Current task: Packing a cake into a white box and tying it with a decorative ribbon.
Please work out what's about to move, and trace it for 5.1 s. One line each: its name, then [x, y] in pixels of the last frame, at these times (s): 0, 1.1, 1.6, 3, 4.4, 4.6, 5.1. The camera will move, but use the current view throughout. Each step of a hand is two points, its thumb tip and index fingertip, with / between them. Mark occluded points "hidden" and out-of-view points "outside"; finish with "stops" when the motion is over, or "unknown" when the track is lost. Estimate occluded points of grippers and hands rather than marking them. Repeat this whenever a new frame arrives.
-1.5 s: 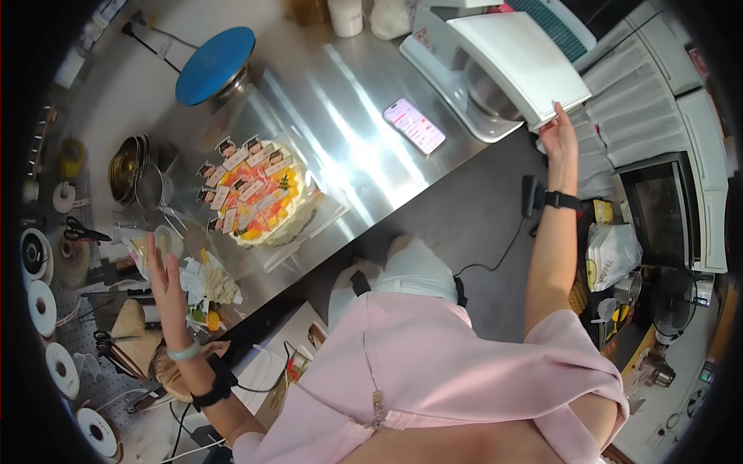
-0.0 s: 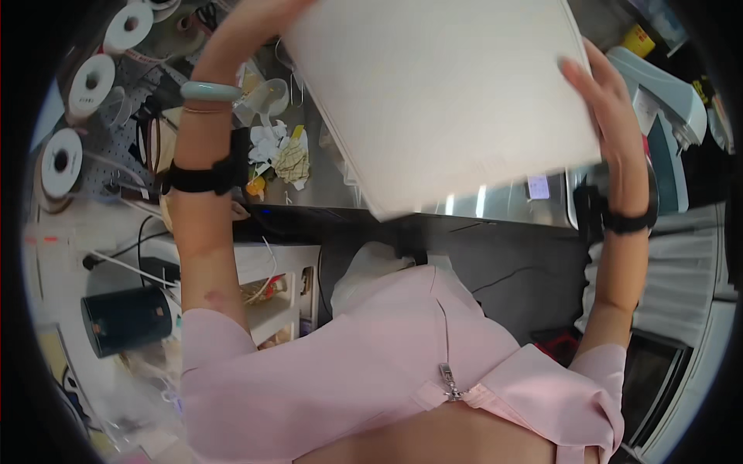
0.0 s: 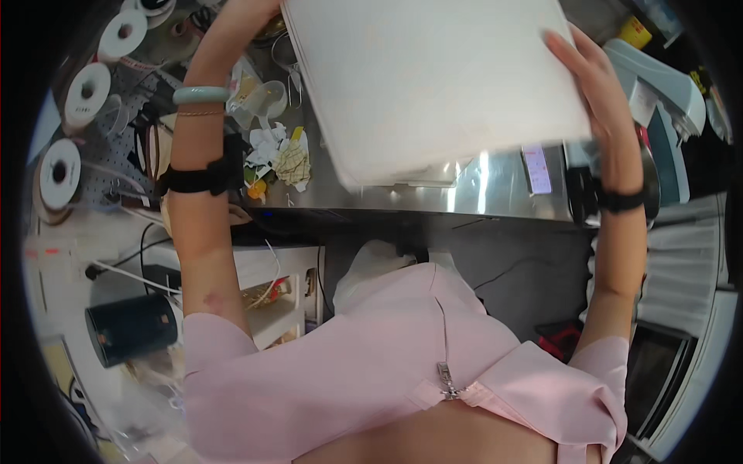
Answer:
white cake box cover with clear sides: [435, 75] [408, 87] [415, 81] [398, 79] [423, 63] stops
left hand: outside [348, 71]/[352, 64] [349, 76]/[348, 64] [344, 161]/[344, 150] [367, 138]/[360, 132] [324, 164]/[327, 172] [237, 230]/[250, 248]
right hand: [547, 39]/[534, 28] [475, 88]/[480, 100] [471, 95]/[479, 101] [473, 159]/[466, 160] [478, 208]/[476, 208] [412, 199]/[417, 204] [109, 98]/[113, 87]

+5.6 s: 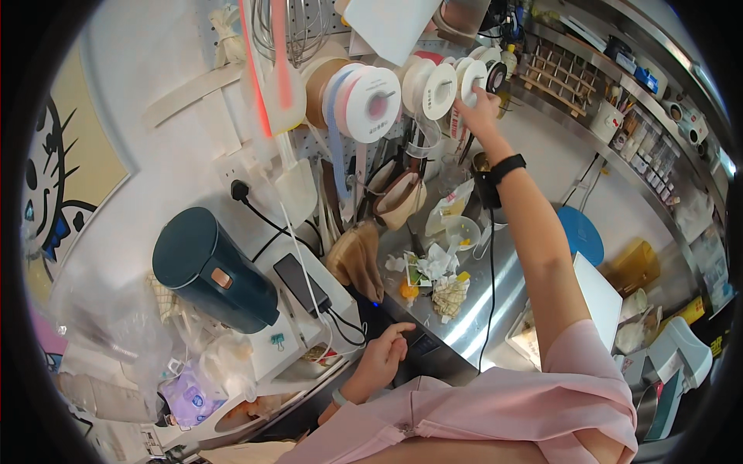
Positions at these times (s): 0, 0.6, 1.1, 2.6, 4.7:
Happy Birthday ribbon spool: [471, 82] [496, 72] [483, 196] [555, 406] [418, 307]
left hand: [404, 339]/[411, 334] [405, 353]/[412, 318] [430, 341]/[413, 299] [533, 393]/[561, 384] [422, 316]/[388, 291]
right hand: [453, 101]/[472, 87] [487, 83]/[499, 77] [490, 220]/[488, 206] [525, 447]/[541, 402] [445, 332]/[447, 314]

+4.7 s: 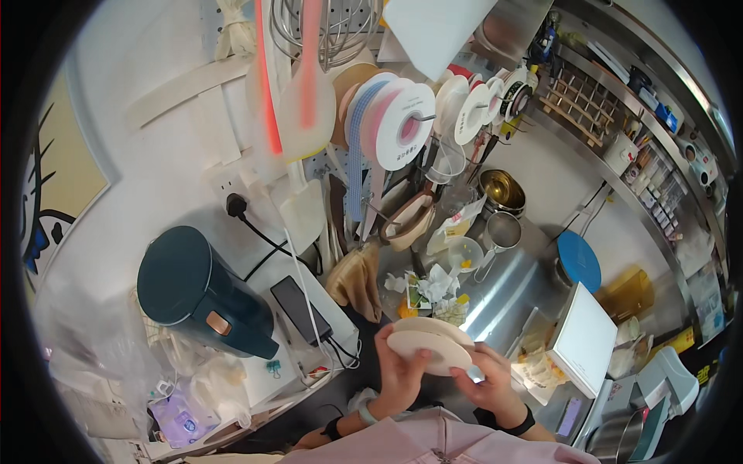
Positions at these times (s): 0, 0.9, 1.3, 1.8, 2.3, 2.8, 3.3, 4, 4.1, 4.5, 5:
Happy Birthday ribbon spool: [430, 346] [445, 361] [442, 354] [450, 340] [451, 327] [452, 354] [422, 340] [409, 343] stops
stack of pink and blue ribbon spools: [397, 123] [397, 123] [397, 123] [397, 123] [397, 123] [397, 123] [397, 123] [395, 121] [396, 119] [394, 118] [384, 115]
left hand: [431, 351]/[395, 323] [434, 362]/[427, 333] [436, 352]/[419, 319] [434, 346]/[408, 313] [423, 322]/[440, 317] [451, 362]/[436, 321] [420, 355]/[398, 331] [408, 357]/[392, 334] [408, 358]/[393, 334] [407, 359]/[389, 334] [407, 363]/[382, 338]
right hand: [454, 369]/[457, 352] [460, 370]/[461, 352] [456, 371]/[458, 350] [467, 371]/[477, 358] [456, 376]/[471, 341] [478, 360]/[478, 347] [471, 241]/[472, 234] [367, 160]/[409, 104] [363, 153]/[413, 99] [363, 148]/[392, 107] [354, 146]/[376, 112]

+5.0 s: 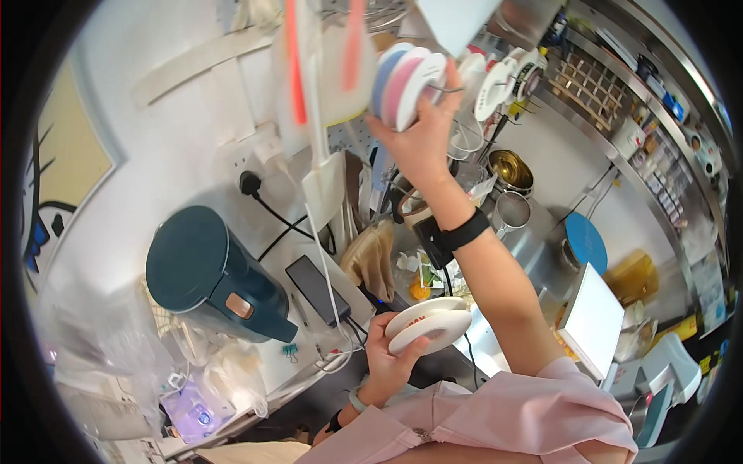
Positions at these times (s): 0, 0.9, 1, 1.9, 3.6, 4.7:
Happy Birthday ribbon spool: [428, 326] [415, 299] [403, 293] [397, 297] [511, 94] [492, 93]
stack of pink and blue ribbon spools: [410, 88] [405, 85] [412, 87] [470, 271] hidden hidden
white ribbon spool with gold script: hidden hidden hidden [355, 70] [355, 70] [402, 77]
white ribbon spool: hidden hidden hidden [337, 58] [337, 58] [375, 72]
left hand: [429, 342]/[402, 318] [418, 318]/[381, 296] [411, 313]/[370, 294] [448, 317]/[404, 258] [500, 93]/[479, 59] [459, 252]/[457, 232]
right hand: [376, 120]/[398, 86] [365, 120]/[390, 87] [370, 121]/[397, 88] [468, 316]/[472, 264] [443, 146]/[458, 136] [433, 90]/[432, 92]

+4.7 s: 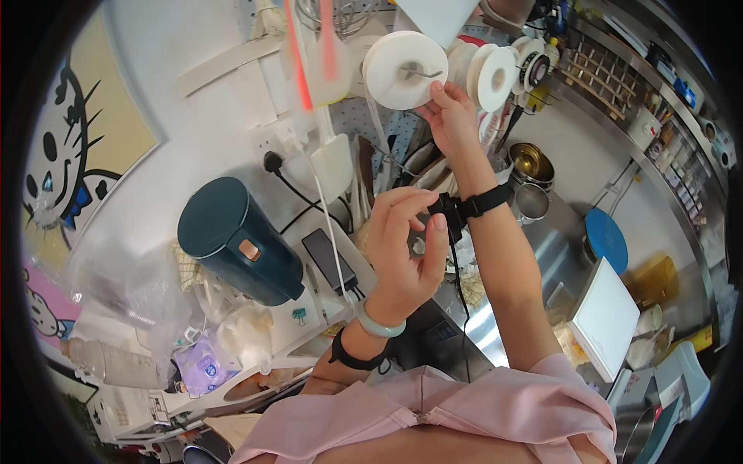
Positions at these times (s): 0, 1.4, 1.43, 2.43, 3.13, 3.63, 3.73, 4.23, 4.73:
white ribbon spool with gold script: [406, 71] [567, 377] [567, 375] [526, 322] [539, 293] stops
white ribbon spool: [383, 67] [532, 324] [528, 323] [466, 253] stops
left hand: [439, 216]/[435, 196] [558, 376]/[563, 349] [555, 376]/[558, 348] [498, 298]/[496, 290] [500, 270]/[492, 268] [521, 395]/[521, 391] [513, 390]/[517, 387] [521, 395]/[526, 391] [508, 368]/[513, 363]
right hand: [434, 81]/[435, 83] [550, 429]/[537, 433] [554, 428]/[541, 435] [521, 415]/[518, 422] [544, 417]/[539, 420] [547, 414]/[544, 413] [547, 420]/[548, 421] outside/[526, 461] [534, 410]/[530, 414]

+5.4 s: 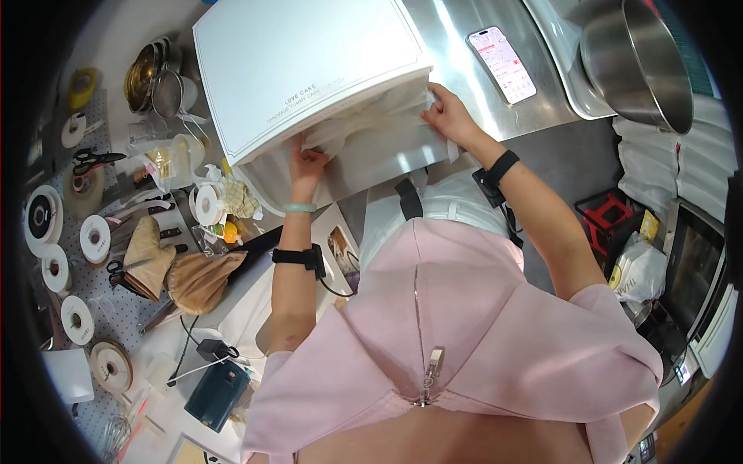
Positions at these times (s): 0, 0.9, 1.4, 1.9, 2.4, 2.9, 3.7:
white cake box cover with clear sides: [308, 72] [342, 133] [355, 148] [354, 145] [355, 118] stops
left hand: [327, 155]/[301, 132] [358, 206]/[342, 185] [356, 214]/[347, 202] [334, 196]/[329, 185] unknown
right hand: [423, 117]/[422, 91] [447, 160]/[453, 129] [459, 174]/[462, 147] [471, 134]/[464, 124] [450, 110]/[422, 84] [440, 89]/[427, 85] [486, 73]/[497, 70]

